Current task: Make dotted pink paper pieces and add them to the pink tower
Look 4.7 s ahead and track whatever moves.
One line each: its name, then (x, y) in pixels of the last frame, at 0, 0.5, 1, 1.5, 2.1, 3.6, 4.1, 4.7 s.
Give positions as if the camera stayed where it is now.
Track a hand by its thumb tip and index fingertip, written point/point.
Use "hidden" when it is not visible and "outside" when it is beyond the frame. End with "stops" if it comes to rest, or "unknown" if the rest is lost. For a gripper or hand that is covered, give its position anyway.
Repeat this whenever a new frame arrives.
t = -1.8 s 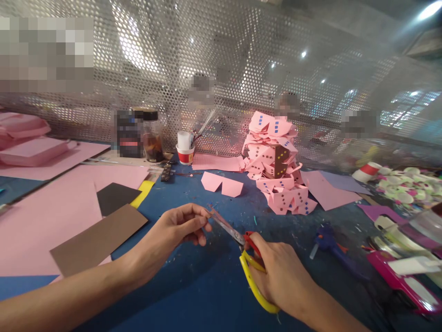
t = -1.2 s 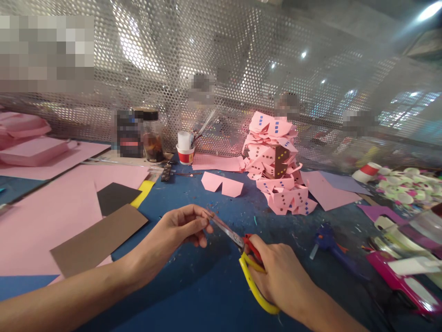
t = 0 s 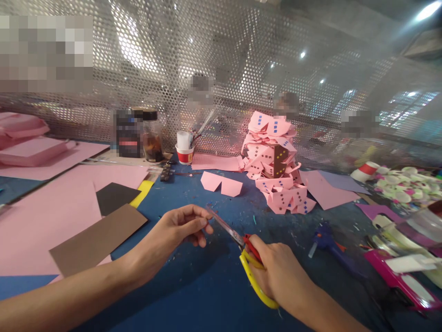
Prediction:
right hand: (249, 256)/(250, 258) (252, 259)/(246, 248) (253, 263)/(247, 252) (253, 261)/(248, 253) (252, 261)/(247, 253) (251, 260)/(246, 250) (251, 261)/(246, 251) (252, 262)/(247, 254)

